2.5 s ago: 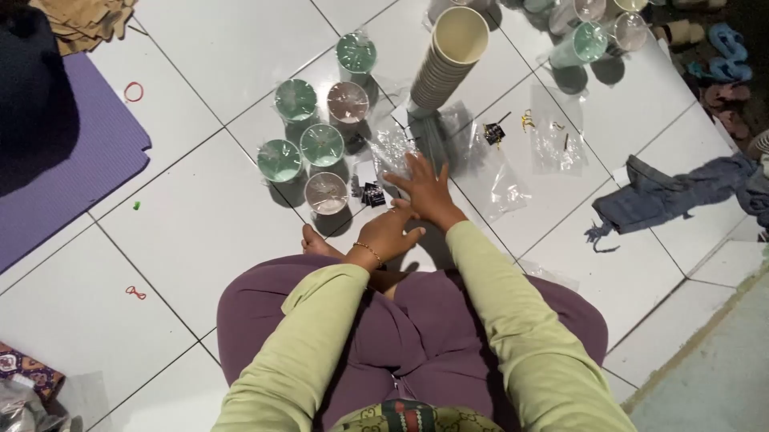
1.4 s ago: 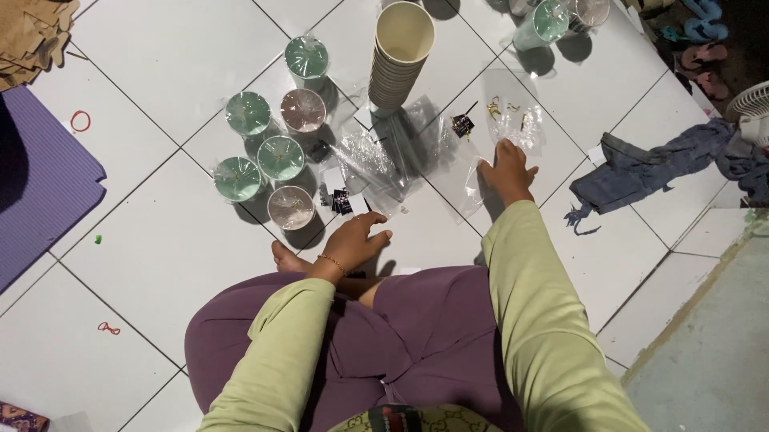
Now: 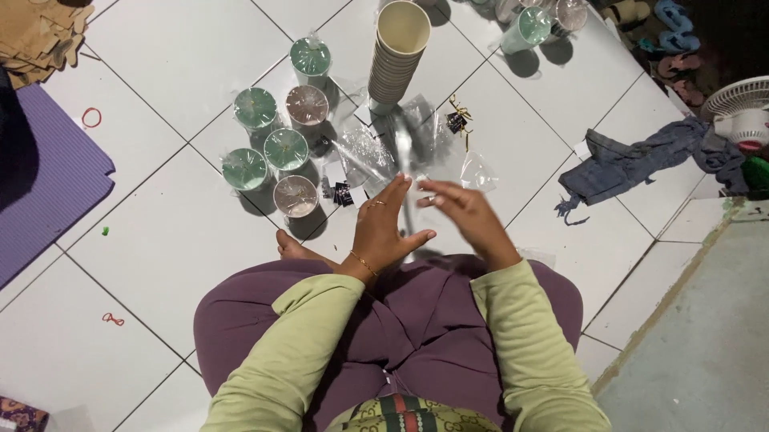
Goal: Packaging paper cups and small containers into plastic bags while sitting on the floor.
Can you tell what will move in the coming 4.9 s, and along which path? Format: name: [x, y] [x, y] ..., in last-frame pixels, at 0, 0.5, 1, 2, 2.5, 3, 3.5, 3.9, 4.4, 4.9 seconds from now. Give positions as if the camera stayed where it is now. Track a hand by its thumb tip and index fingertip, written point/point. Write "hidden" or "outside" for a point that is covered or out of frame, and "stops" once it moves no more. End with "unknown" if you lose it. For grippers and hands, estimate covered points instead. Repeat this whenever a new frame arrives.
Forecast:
clear plastic bag: [411, 204] [417, 186] [414, 201] [408, 211] [412, 211] [403, 216] [404, 215] [402, 222] [379, 224] [360, 219]
left hand: [434, 236]/[410, 182] [394, 199]/[401, 185] [396, 194]/[387, 172] [389, 187]/[392, 187] [390, 193]/[392, 186] [389, 192]/[387, 196] [385, 190]/[380, 184] [361, 198]/[377, 185] [366, 196]/[380, 194] [368, 192]/[382, 193]
right hand: [434, 202]/[420, 185] [423, 183]/[430, 145] [423, 184]/[431, 188] [412, 190]/[417, 196] [425, 179]/[427, 185] [393, 204]/[403, 192] [405, 190]/[407, 191] [428, 178]/[423, 174] [442, 156]/[440, 139] [400, 67]/[400, 42]

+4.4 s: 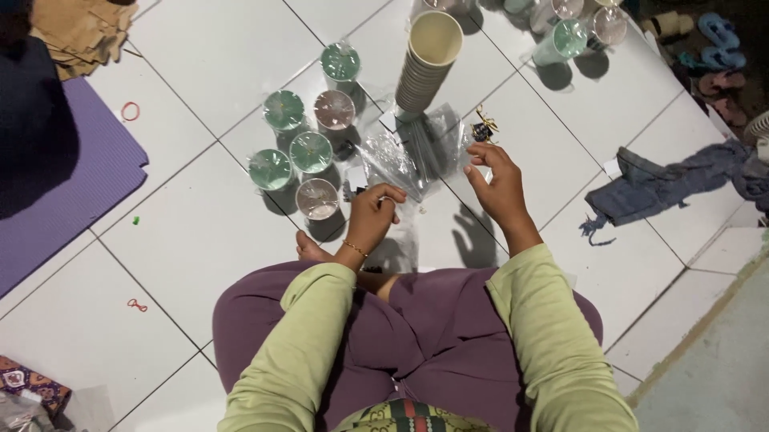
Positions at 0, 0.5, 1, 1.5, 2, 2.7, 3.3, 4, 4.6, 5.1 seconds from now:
clear plastic bag: [402, 234] [398, 228] [402, 229] [404, 229] [408, 232] [414, 234] [410, 226] stops
cream paper cup: [434, 42] [433, 40] [435, 36] [448, 21] [451, 169] [438, 168] [415, 178] [423, 173] [417, 182] [418, 183]
left hand: [388, 202]/[402, 201] [391, 198]/[405, 201] [391, 200]/[405, 201] [390, 200]/[405, 200] [398, 202]/[410, 204] [398, 205]/[412, 202] [406, 206]/[401, 191] [389, 201]/[395, 169] stops
right hand: [468, 167]/[467, 150] [432, 77]/[433, 52] [439, 68]/[441, 68] [449, 50]/[450, 52] [478, 191]/[471, 193] [477, 166]/[459, 165] [434, 188]/[433, 194] [425, 196]/[430, 197] [418, 209]/[422, 204] [420, 209]/[422, 205]

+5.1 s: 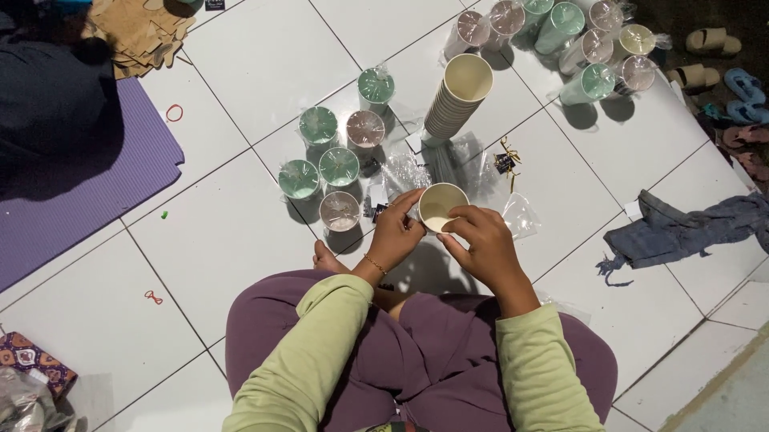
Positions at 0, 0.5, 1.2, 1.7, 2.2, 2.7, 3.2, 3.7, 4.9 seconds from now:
clear plastic bag: [429, 246] [429, 246] [432, 244] [430, 249] [423, 267] [421, 277] [418, 270] [424, 239] [433, 248]
cream paper cup: [442, 209] [442, 208] [441, 213] [434, 222] [426, 235] [423, 245] [420, 239] [421, 209] [429, 225]
left hand: [415, 226]/[425, 192] [407, 222]/[420, 188] [415, 226]/[427, 189] [409, 240]/[420, 201] [407, 256]/[416, 209] [405, 253]/[415, 225] [400, 245]/[409, 219] [393, 230]/[399, 190] [418, 236]/[427, 204]
right hand: [443, 234]/[445, 231] [442, 235]/[447, 233] [437, 240]/[441, 237] [433, 247]/[435, 244] [428, 259]/[432, 258] [424, 262]/[431, 261] [429, 265]/[427, 259] [448, 216]/[460, 183] [450, 207]/[448, 204]

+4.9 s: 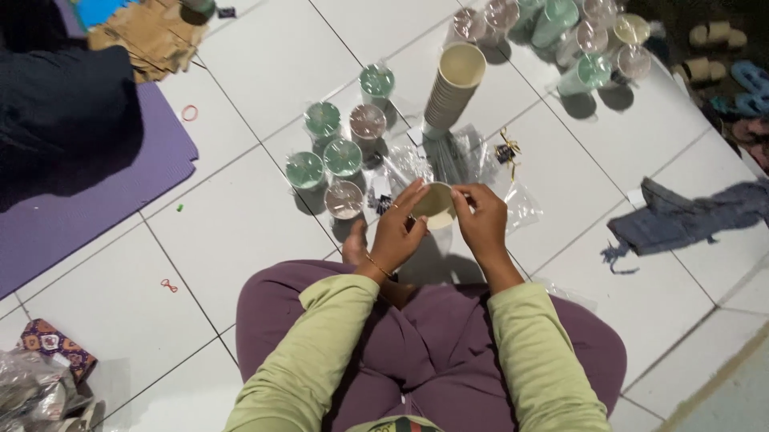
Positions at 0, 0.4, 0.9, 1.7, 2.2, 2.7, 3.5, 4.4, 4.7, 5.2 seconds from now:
clear plastic bag: [437, 230] [436, 224] [435, 223] [428, 209] [427, 208] [442, 213] [439, 209] [432, 207] [432, 206] [430, 201]
cream paper cup: [434, 208] [431, 207] [432, 208] [427, 203] [426, 204] [435, 213] [434, 214] [430, 218] [430, 224] [427, 215]
left hand: [423, 219]/[430, 187] [416, 218]/[424, 190] [419, 207]/[405, 185] [405, 206]/[416, 185] [401, 193]/[413, 182] [445, 246]/[428, 181] [444, 233]/[433, 198] [427, 206]/[431, 185] [425, 206]/[432, 187] [422, 201]/[419, 182]
right hand: [453, 190]/[451, 188] [450, 196]/[451, 194] [456, 194]/[457, 194] [442, 200]/[452, 178] [435, 223]/[439, 222] [462, 211]/[462, 215] [446, 203]/[453, 174] [436, 212]/[456, 170] [437, 211]/[458, 170] [421, 218]/[453, 167]

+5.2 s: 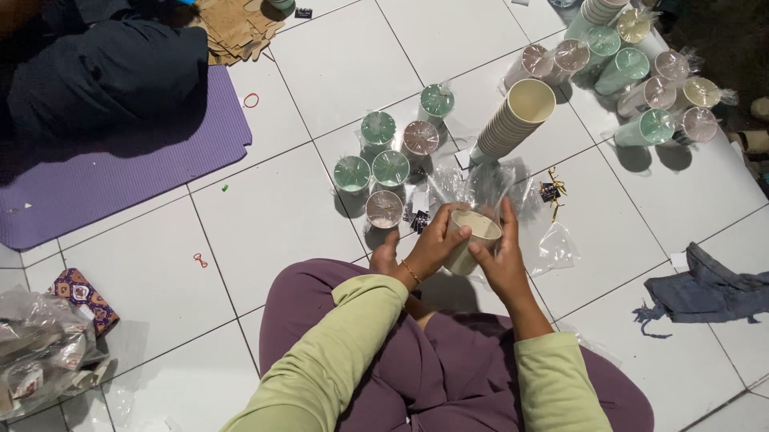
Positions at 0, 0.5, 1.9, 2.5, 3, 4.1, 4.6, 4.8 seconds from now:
clear plastic bag: [477, 228] [501, 215] [503, 216] [475, 226] [475, 226] [484, 239] stops
cream paper cup: [471, 241] [495, 227] [499, 228] [472, 238] [471, 239] [471, 258] [479, 253] [480, 253]
left hand: [471, 227]/[468, 206] [459, 216]/[470, 214] [480, 240]/[473, 210] [473, 233]/[469, 207] [464, 232]/[465, 209] [483, 260]/[475, 229] [486, 269]/[482, 225] [485, 268]/[481, 224]
right hand: [466, 243]/[506, 198] [498, 227]/[542, 194] [493, 239]/[530, 196] [484, 235]/[483, 210] [479, 236]/[502, 197] [542, 214]/[529, 208] [503, 219]/[492, 213] [515, 215]/[495, 209]

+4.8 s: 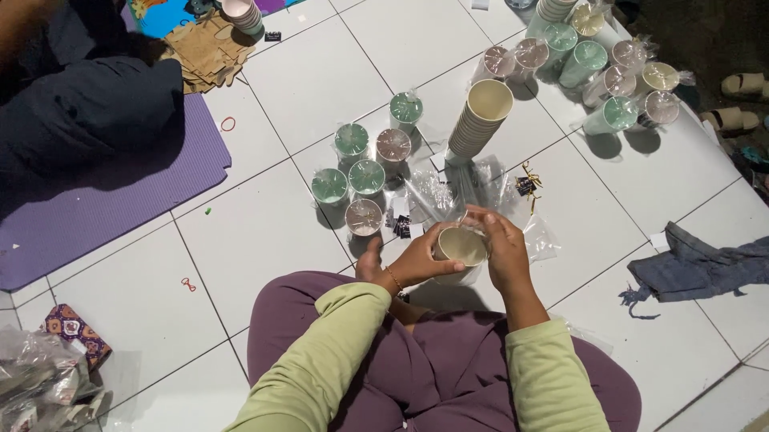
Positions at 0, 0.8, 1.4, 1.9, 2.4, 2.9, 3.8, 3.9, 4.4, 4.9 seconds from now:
clear plastic bag: [463, 238] [474, 214] [499, 208] [510, 203] [491, 213] [513, 204] [462, 231] [462, 233] [468, 245] [467, 244]
cream paper cup: [459, 253] [465, 235] [488, 225] [493, 221] [481, 231] [489, 216] [435, 225] [433, 228] [443, 237] [442, 238]
left hand: [465, 268]/[459, 225] [460, 259]/[458, 232] [460, 257]/[456, 229] [443, 231]/[446, 223] [456, 238]/[453, 230] [463, 254]/[457, 212] [401, 207]/[425, 196] [397, 209]/[424, 195] [409, 214]/[434, 204] [413, 206]/[434, 201]
right hand: [487, 213]/[469, 209] [484, 226]/[496, 189] [505, 224]/[531, 184] [512, 223]/[533, 191] [503, 229]/[516, 195] [525, 222]/[532, 197] [509, 237]/[506, 217] [494, 243]/[490, 216] [467, 243]/[467, 219] [470, 233]/[471, 224]

